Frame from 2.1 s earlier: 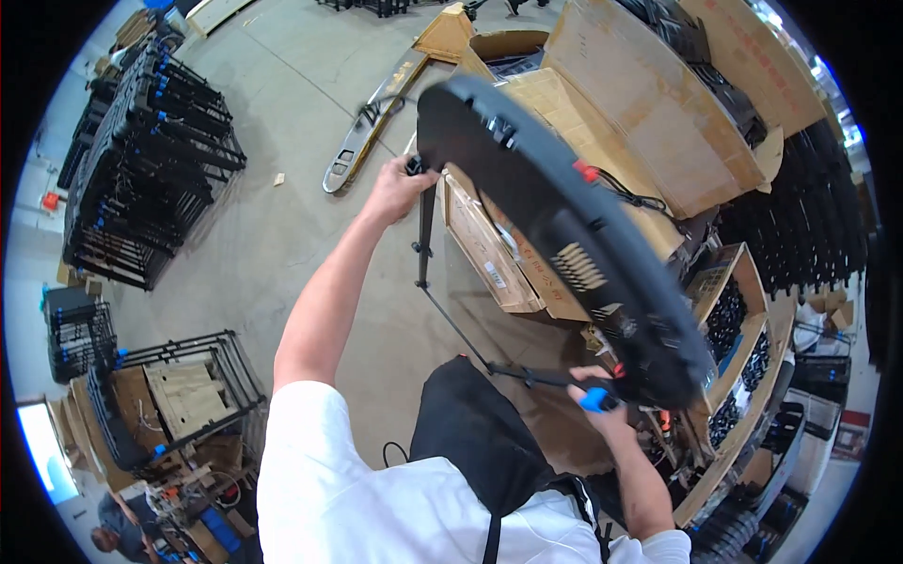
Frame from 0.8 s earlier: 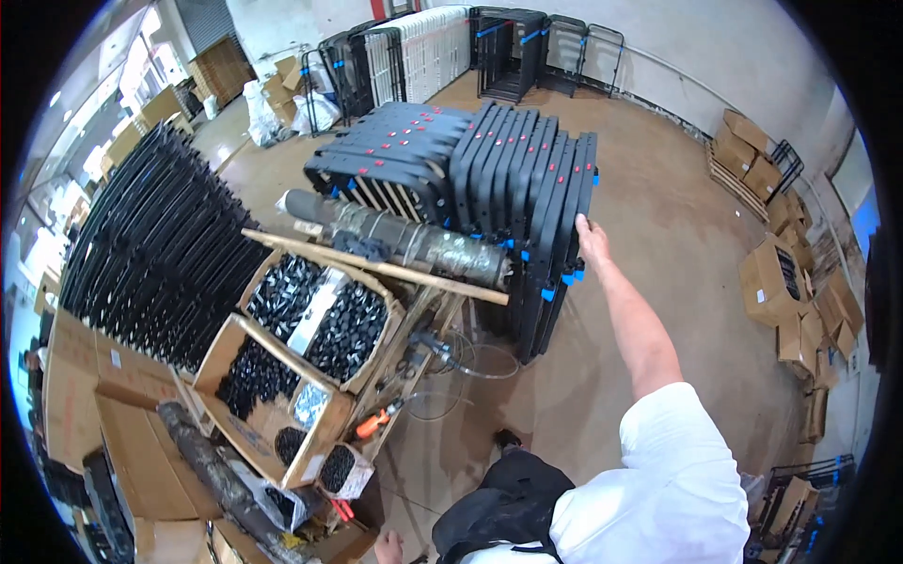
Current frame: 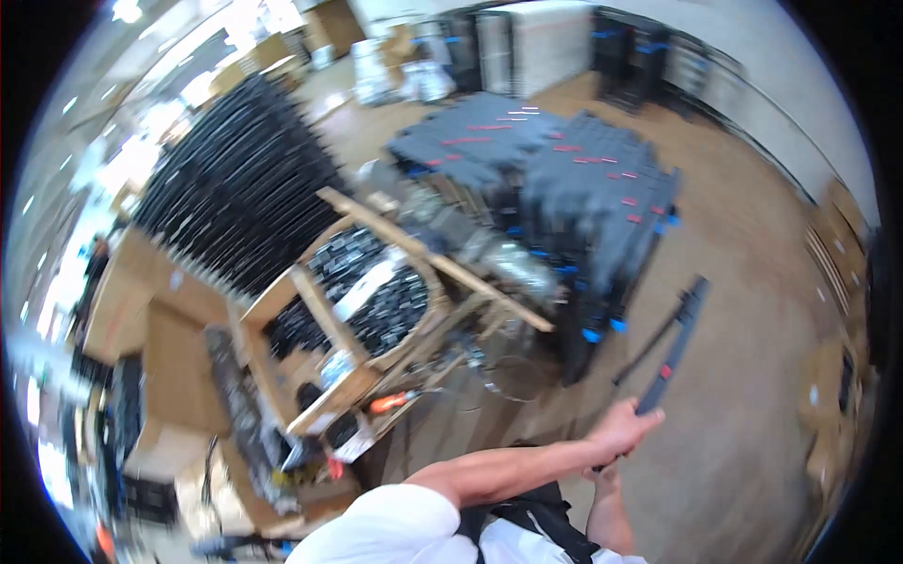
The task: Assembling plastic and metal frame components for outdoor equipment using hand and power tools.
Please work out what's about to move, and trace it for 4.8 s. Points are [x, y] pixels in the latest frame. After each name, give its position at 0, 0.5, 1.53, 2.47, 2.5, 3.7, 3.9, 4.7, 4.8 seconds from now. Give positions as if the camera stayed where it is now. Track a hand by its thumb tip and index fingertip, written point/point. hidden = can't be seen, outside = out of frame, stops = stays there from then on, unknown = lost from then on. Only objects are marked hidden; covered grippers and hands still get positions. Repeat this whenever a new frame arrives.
black metal U-frame with blue clips: [663, 378] [532, 326] [387, 375] [386, 344] stops
pneumatic drill with air hose: [472, 348] [472, 348] [518, 344] [565, 397] [571, 390] [588, 306] [602, 296] [444, 189] [442, 193]
left hand: [664, 410]/[647, 420] [399, 448]/[406, 451] [279, 494]/[273, 495] [423, 313]/[432, 310] [446, 301]/[456, 297] [544, 245]/[553, 247] [553, 241]/[564, 245] [391, 147]/[400, 151] [391, 150]/[399, 154]
right hand: [615, 419]/[589, 429] [627, 413]/[615, 410] [476, 360]/[474, 365] [536, 378]/[544, 368] [541, 371]/[549, 364] [541, 290]/[551, 298] [550, 288]/[560, 296] [398, 175]/[410, 180] [398, 176]/[409, 180]

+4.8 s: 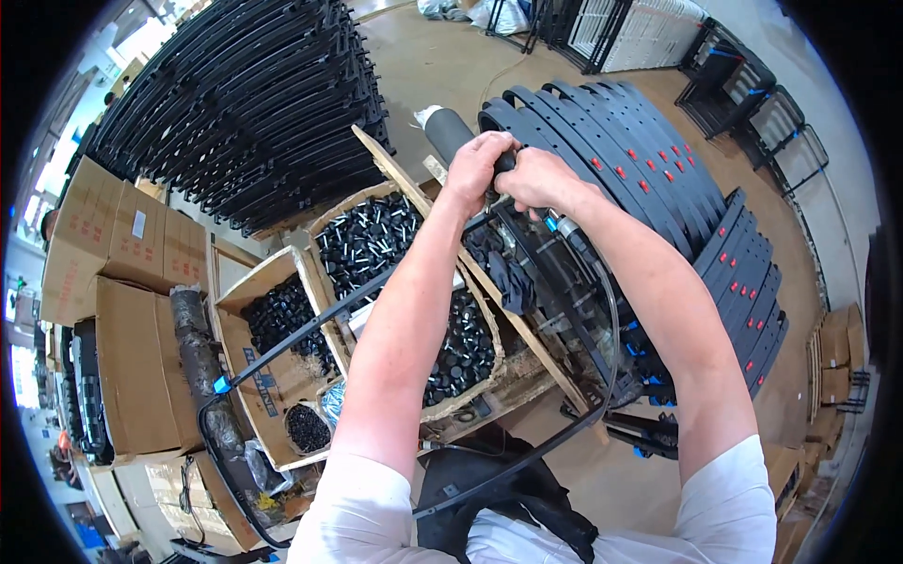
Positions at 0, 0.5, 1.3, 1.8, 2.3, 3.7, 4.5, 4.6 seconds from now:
pneumatic drill with air hose: [512, 172] [510, 184] [514, 175] [307, 290] [299, 297] [320, 379] [446, 540] [445, 539]
left hand: [508, 135]/[517, 146] [503, 150]/[512, 156] [498, 135]/[506, 144] [284, 258]/[298, 263] [279, 267]/[292, 267] [291, 361]/[311, 344] [441, 532]/[448, 524] [440, 531]/[447, 523]
right hand: [507, 188]/[520, 198] [504, 194]/[517, 206] [504, 192]/[507, 195] [310, 306]/[334, 310] [302, 316]/[323, 323] [327, 399]/[345, 396] [446, 553]/[469, 535] [445, 553]/[468, 534]

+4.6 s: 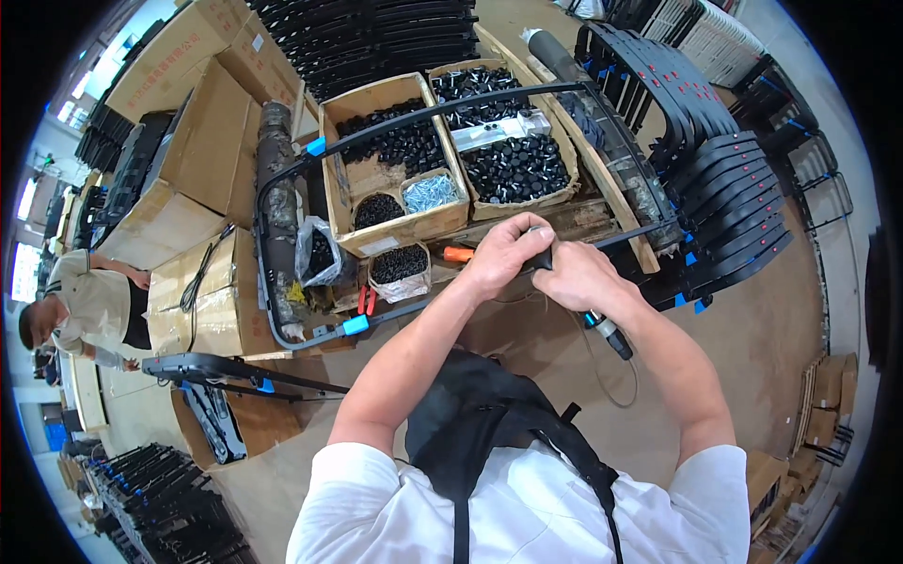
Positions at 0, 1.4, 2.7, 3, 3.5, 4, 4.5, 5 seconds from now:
pneumatic drill with air hose: [545, 264] [476, 275] [350, 218] [348, 216] [345, 208] [354, 213] [346, 218] [354, 213]
left hand: [549, 235]/[552, 236] [459, 253]/[466, 255] [337, 199]/[346, 217] [336, 198]/[339, 213] [336, 192]/[331, 210] [344, 192]/[338, 210] [342, 199]/[336, 218] [351, 194]/[339, 208]
right hand: [544, 279]/[561, 275] [495, 300]/[480, 252] [359, 233]/[351, 202] [359, 231]/[353, 199] [348, 228]/[347, 188] [353, 229]/[344, 202] [355, 234]/[346, 210] [369, 229]/[363, 197]

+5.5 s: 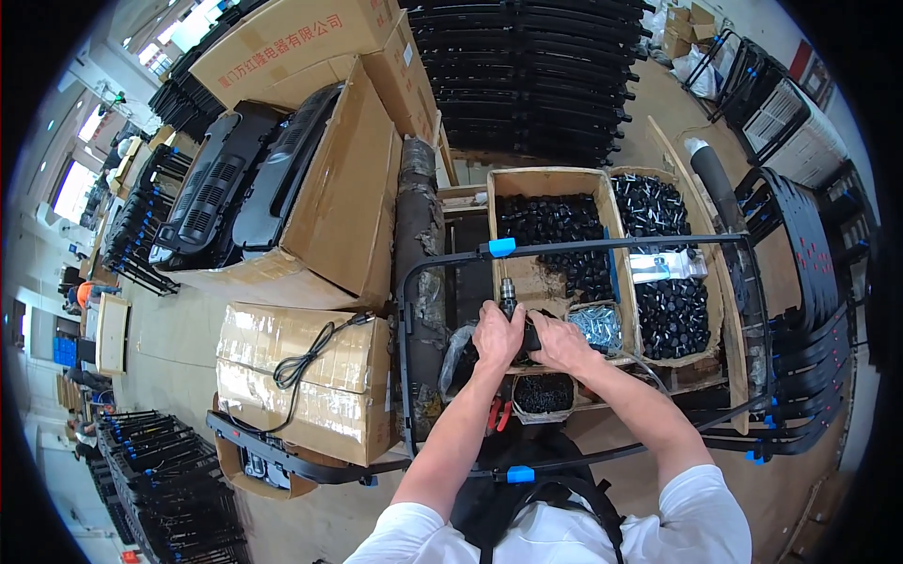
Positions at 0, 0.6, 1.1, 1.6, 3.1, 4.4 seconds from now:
pneumatic drill with air hose: [521, 327] [525, 321] [521, 321] [522, 328] [511, 506] [508, 506]
left hand: [521, 306]/[496, 312] [524, 300]/[497, 300] [524, 297]/[497, 299] [526, 304]/[499, 304] [510, 488]/[505, 490] [509, 485]/[501, 486]
right hand: [534, 355]/[535, 317] [533, 348]/[535, 299] [533, 344]/[531, 314] [534, 350]/[532, 321] [519, 524]/[526, 498] [518, 527]/[518, 510]

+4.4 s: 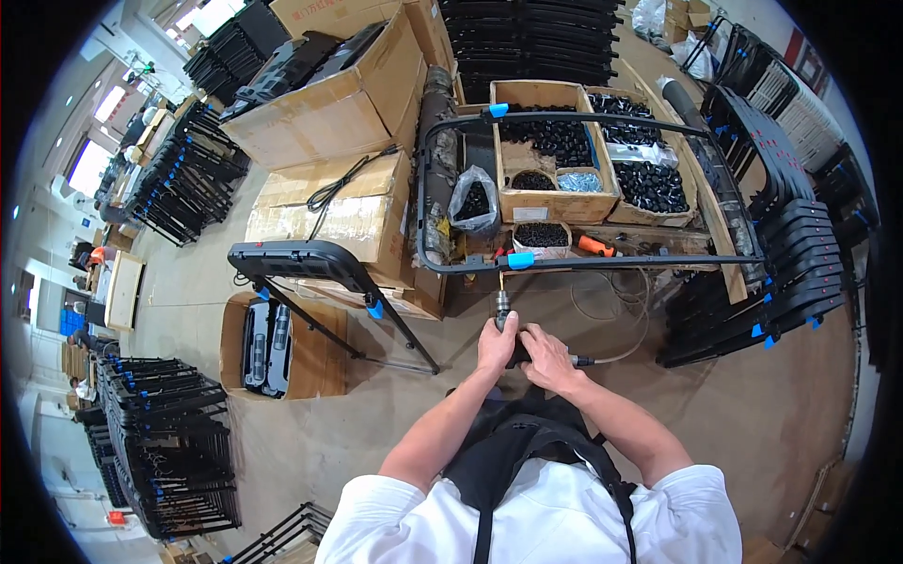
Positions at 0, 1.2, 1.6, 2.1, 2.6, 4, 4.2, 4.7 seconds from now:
pneumatic drill with air hose: [514, 341] [530, 335] [534, 336] [534, 329] [542, 341] hidden hidden hidden
left hand: [514, 314]/[507, 327] [533, 310]/[524, 323] [534, 310]/[521, 323] [536, 300]/[525, 312] [543, 314]/[532, 327] [477, 408]/[470, 418] [464, 412]/[461, 421] [352, 441]/[358, 446]
right hand: [526, 365]/[525, 339] [544, 359]/[548, 323] [543, 359]/[548, 318] [544, 352]/[544, 323] [551, 365]/[546, 337] [669, 284]/[671, 273] [582, 337]/[579, 334] [428, 356]/[431, 346]

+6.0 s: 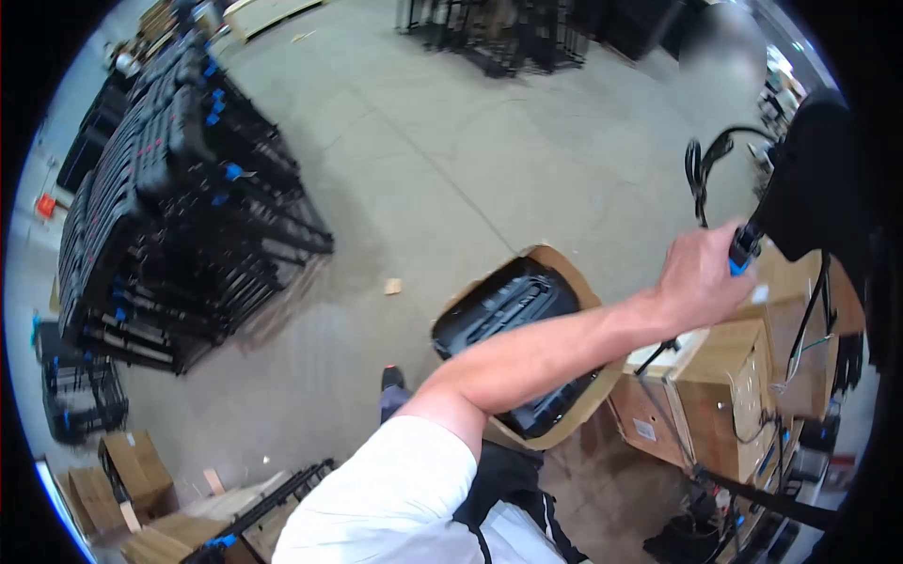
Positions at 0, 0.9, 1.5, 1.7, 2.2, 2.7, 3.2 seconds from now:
black plastic console on metal legs: [815, 211] [522, 22] outside outside outside outside hidden
left hand: [749, 269]/[742, 242] outside outside outside outside [460, 80]/[458, 83] [574, 125]/[572, 129]

